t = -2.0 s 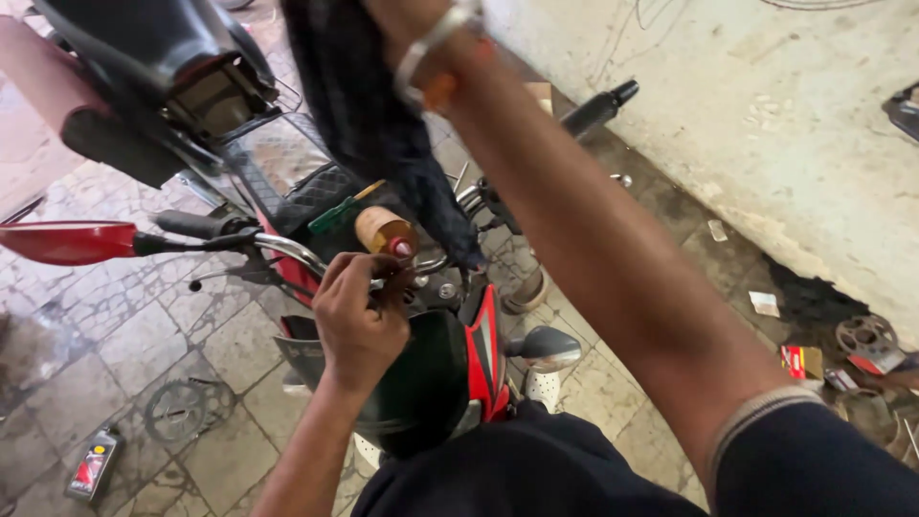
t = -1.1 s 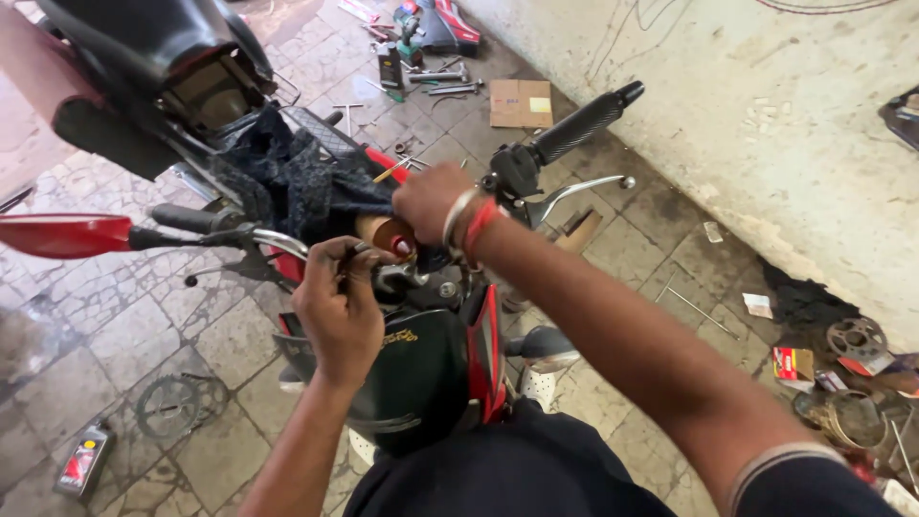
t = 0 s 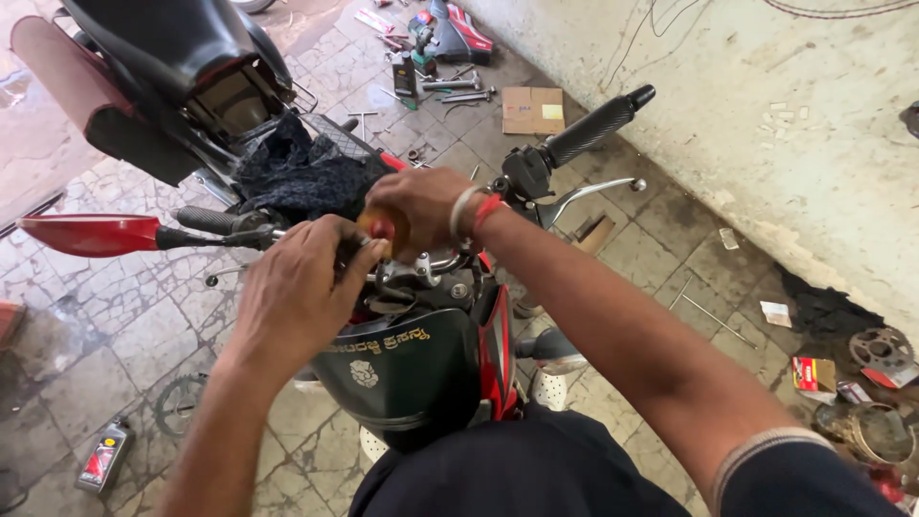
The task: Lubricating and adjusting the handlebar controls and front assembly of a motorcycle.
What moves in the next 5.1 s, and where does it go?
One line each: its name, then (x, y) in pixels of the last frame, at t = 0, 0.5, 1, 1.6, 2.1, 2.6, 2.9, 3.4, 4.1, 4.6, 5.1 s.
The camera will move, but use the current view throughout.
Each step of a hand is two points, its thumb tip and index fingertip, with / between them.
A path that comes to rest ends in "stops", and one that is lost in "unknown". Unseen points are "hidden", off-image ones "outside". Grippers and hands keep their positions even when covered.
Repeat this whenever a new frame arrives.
oil squeeze bottle with red nozzle: (388, 225) (506, 181) (475, 244) (463, 239) (469, 239) (476, 241) (476, 243) (475, 244) (489, 260) (515, 269) (521, 270)
thin black control cable: (368, 264) (358, 261) (376, 258) (387, 261) (393, 258) (400, 258) (400, 259) (400, 260) (383, 274) stops
left hand: (377, 243)/(351, 240) (347, 231)/(356, 238) (376, 226)/(380, 224) (382, 229)/(387, 228) (371, 239)/(388, 227) (381, 242)/(401, 227) (382, 241)/(403, 229) (382, 240)/(403, 231) (359, 250)/(385, 242) (358, 250)/(368, 247) (369, 241)/(369, 242)
right hand: (396, 263)/(376, 215) (475, 224)/(510, 146) (471, 270)/(476, 199) (474, 272)/(464, 195) (472, 263)/(471, 196) (479, 261)/(477, 201) (482, 259)/(477, 200) (480, 260)/(473, 203) (482, 280)/(486, 220) (502, 292)/(517, 229) (499, 294)/(522, 231)

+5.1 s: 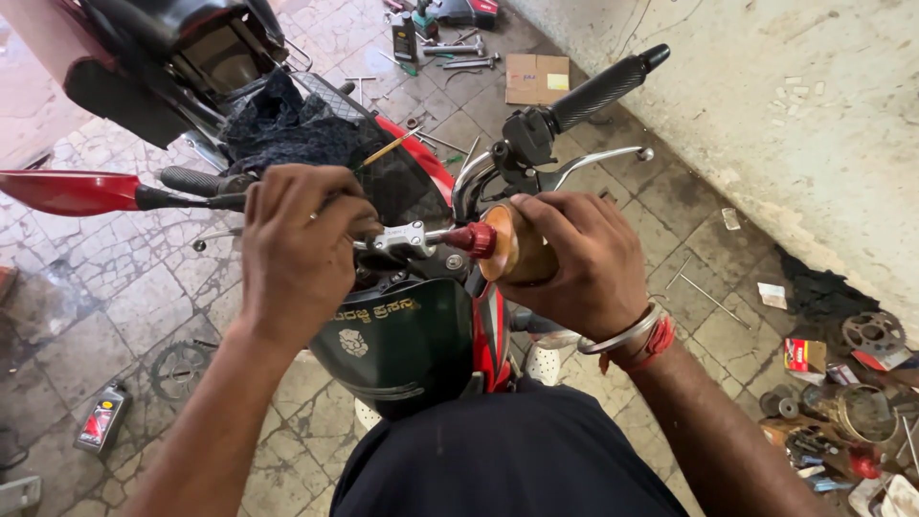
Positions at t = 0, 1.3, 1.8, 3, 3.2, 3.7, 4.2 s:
oil squeeze bottle with red nozzle: (514, 243) (517, 246) (514, 249) (442, 226) (432, 219) stops
thin black control cable: (366, 250) (320, 233) (330, 240) (341, 246) (352, 241) stops
left hand: (356, 213)/(356, 214) (281, 199)/(287, 206) (306, 193)/(313, 196) (325, 215)/(325, 211) (332, 209)/(336, 208) (334, 210)/(343, 208) (330, 210)/(347, 211)
right hand: (493, 271)/(518, 204) (496, 274)/(520, 210) (490, 280)/(514, 214) (440, 258)/(438, 185) (432, 254)/(426, 178) (432, 240)/(427, 175) (439, 244)/(430, 175)

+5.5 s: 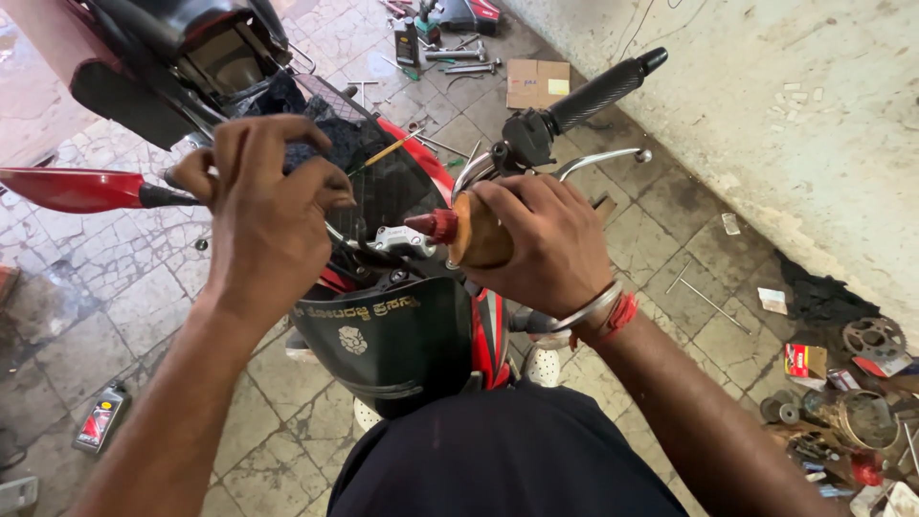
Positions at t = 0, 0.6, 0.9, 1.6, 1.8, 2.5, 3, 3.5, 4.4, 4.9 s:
oil squeeze bottle with red nozzle: (478, 230) (505, 226) (512, 225) (523, 217) (524, 219) (525, 219) (528, 221) (526, 219) (523, 221) (502, 217)
thin black control cable: (358, 227) (355, 225) (368, 213) (356, 211) (354, 216) (348, 215) (352, 208) (348, 216) (361, 218) (361, 213)
left hand: (339, 194)/(343, 196) (344, 180)/(347, 192) (355, 167)/(353, 172) (331, 165)/(339, 175) (344, 180)/(347, 191) (337, 183)/(343, 187) (335, 170)/(336, 173) (335, 189)/(339, 187) (348, 188)/(353, 186) (346, 189)/(354, 187)
right hand: (465, 257)/(479, 192) (482, 256)/(508, 191) (484, 257)/(510, 187) (496, 251)/(529, 179) (498, 252)/(530, 181) (495, 251)/(535, 183) (497, 254)/(535, 182) (496, 257)/(533, 182) (492, 260)/(532, 182) (478, 255)/(511, 173)

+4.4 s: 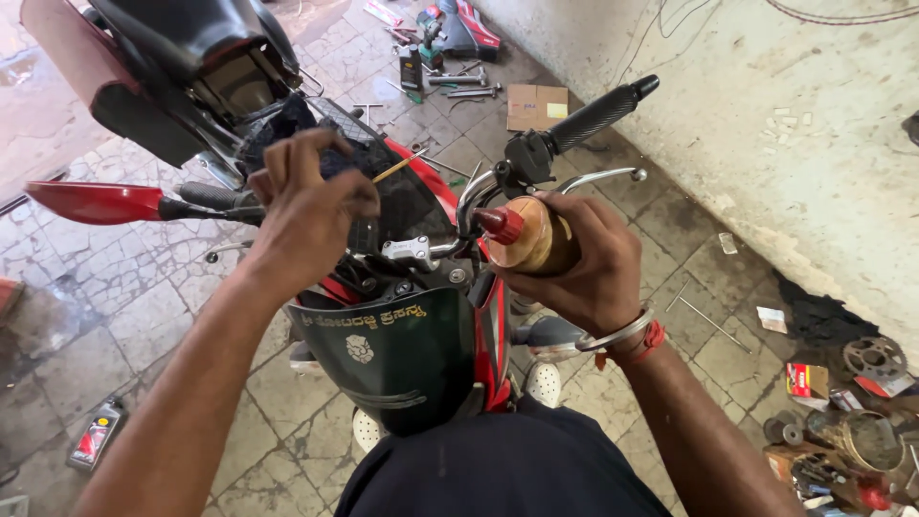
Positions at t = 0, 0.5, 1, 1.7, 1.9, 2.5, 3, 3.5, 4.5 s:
oil squeeze bottle with red nozzle: (528, 236) (509, 232) (474, 214) (459, 206) (460, 205) (457, 204) (455, 204) (457, 205) (531, 222)
thin black control cable: (373, 233) (374, 228) (393, 230) (389, 228) (390, 230) (388, 230) (386, 230) (386, 229) (377, 230)
left hand: (361, 205)/(366, 203) (360, 206)/(368, 203) (374, 185)/(377, 194) (376, 189)/(376, 192) (378, 192)/(375, 196) (375, 192)/(375, 193) (378, 191)/(374, 196) (374, 192)/(373, 195) (366, 199)/(370, 202)
right hand: (498, 273)/(537, 199) (485, 268)/(518, 190) (462, 244)/(479, 178) (454, 240)/(464, 173) (453, 236)/(463, 171) (454, 232)/(458, 166) (448, 232)/(456, 168) (455, 242)/(458, 169) (503, 257)/(537, 187)

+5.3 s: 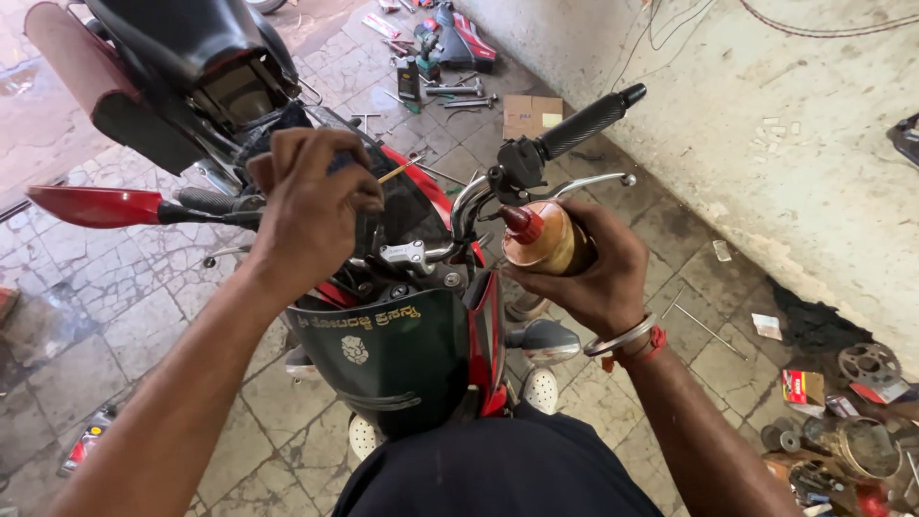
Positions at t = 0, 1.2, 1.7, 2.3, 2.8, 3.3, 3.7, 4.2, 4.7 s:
left hand: (364, 201)/(367, 196) (372, 205)/(372, 210) (371, 190)/(372, 194) (362, 194)/(373, 196) (361, 191)/(365, 187) (376, 208)/(377, 202) (366, 199)/(374, 194) (382, 208)/(381, 207) (384, 210)/(383, 206)
right hand: (510, 271)/(549, 205) (521, 263)/(565, 200) stops

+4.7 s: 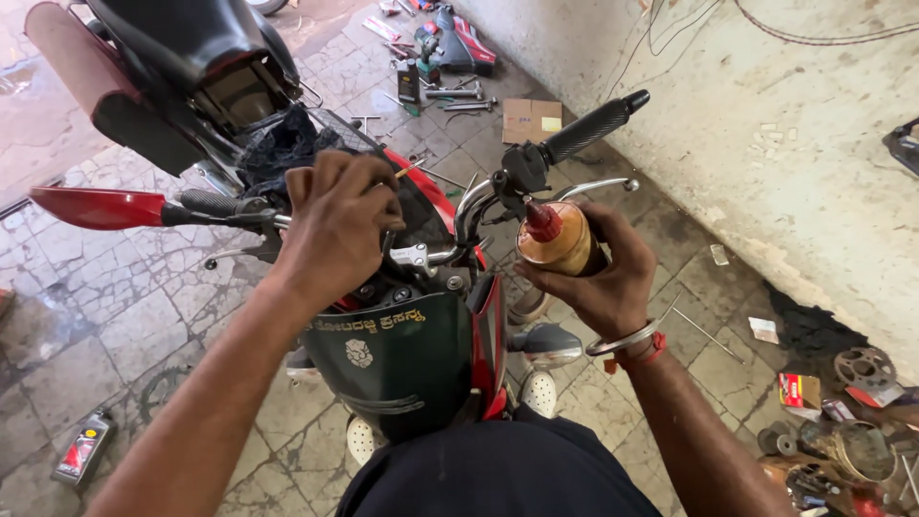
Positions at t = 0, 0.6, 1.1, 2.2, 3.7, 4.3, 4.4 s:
oil squeeze bottle with red nozzle: (556, 236) (557, 235) (557, 234) (551, 230) (463, 217) stops
right hand: (523, 267)/(564, 205) (523, 264)/(566, 205) (525, 264)/(568, 204) (519, 262)/(563, 198) (463, 243)/(464, 183) (458, 235)/(460, 186) (460, 235)/(461, 185)

